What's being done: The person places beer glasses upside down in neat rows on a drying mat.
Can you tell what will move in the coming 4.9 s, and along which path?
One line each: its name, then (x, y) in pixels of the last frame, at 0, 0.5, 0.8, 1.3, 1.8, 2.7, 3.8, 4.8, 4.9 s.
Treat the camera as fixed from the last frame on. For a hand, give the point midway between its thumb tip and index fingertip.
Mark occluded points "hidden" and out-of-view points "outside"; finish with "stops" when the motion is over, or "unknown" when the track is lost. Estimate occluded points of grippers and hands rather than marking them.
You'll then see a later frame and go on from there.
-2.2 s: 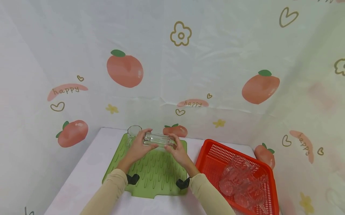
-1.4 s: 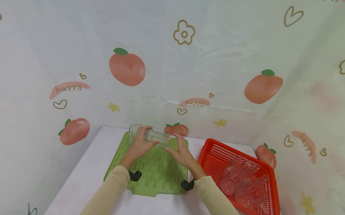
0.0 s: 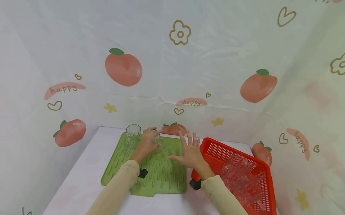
left hand: (159, 139) (159, 139) (160, 138) (161, 136) (161, 137) (152, 140) (128, 144) (124, 158) (124, 159)
right hand: (173, 145) (178, 146) (181, 147) (186, 148) (191, 149) (206, 148) (222, 156) (227, 165) (227, 166)

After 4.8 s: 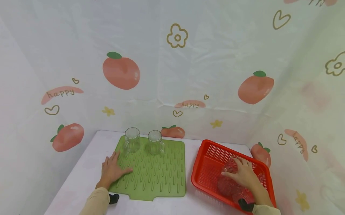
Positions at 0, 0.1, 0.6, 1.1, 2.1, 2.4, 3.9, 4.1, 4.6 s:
clear glass beer mug: (229, 182) (229, 182) (229, 182) (229, 181) (223, 178) (222, 177) (211, 166) (212, 165) (214, 161)
right hand: (227, 167) (227, 168) (229, 173) (227, 175) (222, 173) (220, 171) (211, 160) (212, 157) (215, 153)

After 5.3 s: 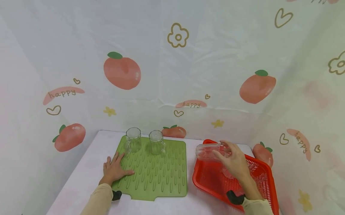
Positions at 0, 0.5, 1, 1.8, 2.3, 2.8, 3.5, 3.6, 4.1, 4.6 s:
clear glass beer mug: (211, 152) (205, 150) (202, 147) (192, 141) (188, 140) stops
left hand: (126, 164) (126, 164) (126, 164) (126, 164) (126, 164) (126, 164) (125, 161) (126, 159) (132, 146) (143, 139)
right hand: (216, 148) (212, 147) (211, 143) (202, 135) (197, 134) stops

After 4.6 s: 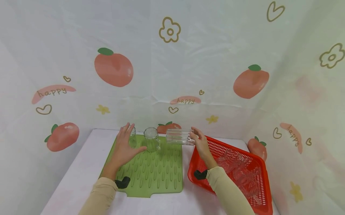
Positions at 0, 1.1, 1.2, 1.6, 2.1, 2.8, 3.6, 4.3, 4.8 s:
clear glass beer mug: (181, 137) (179, 137) (179, 137) (178, 136) (178, 136) (177, 136) (176, 136) (175, 139) (174, 141)
left hand: (137, 137) (164, 130) (165, 130) (169, 129) (171, 131) (171, 131) (175, 134) (177, 139) (178, 143)
right hand: (190, 131) (188, 131) (188, 131) (187, 130) (188, 130) (183, 132) (185, 136) (192, 138) (197, 141)

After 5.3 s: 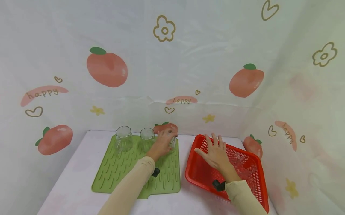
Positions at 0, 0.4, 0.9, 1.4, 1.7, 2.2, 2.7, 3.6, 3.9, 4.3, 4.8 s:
left hand: (173, 143) (172, 141) (176, 140) (177, 141) (174, 140) (159, 144) (141, 151) (120, 158) (115, 158) (117, 164) (117, 168)
right hand: (200, 143) (203, 144) (207, 145) (211, 146) (213, 148) (216, 151) (217, 154) (220, 155) stops

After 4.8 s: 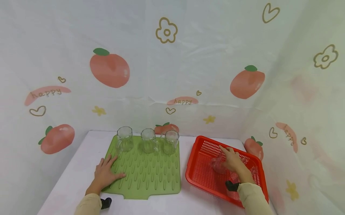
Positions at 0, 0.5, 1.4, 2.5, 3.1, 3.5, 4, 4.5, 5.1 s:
clear glass beer mug: (222, 163) (218, 163) (211, 151) (197, 141) (189, 138) (177, 139) (169, 142) (160, 145) (153, 150)
right hand: (220, 156) (215, 157) (212, 145) (204, 136) (197, 133) (187, 134) (178, 137) (169, 140) (162, 146)

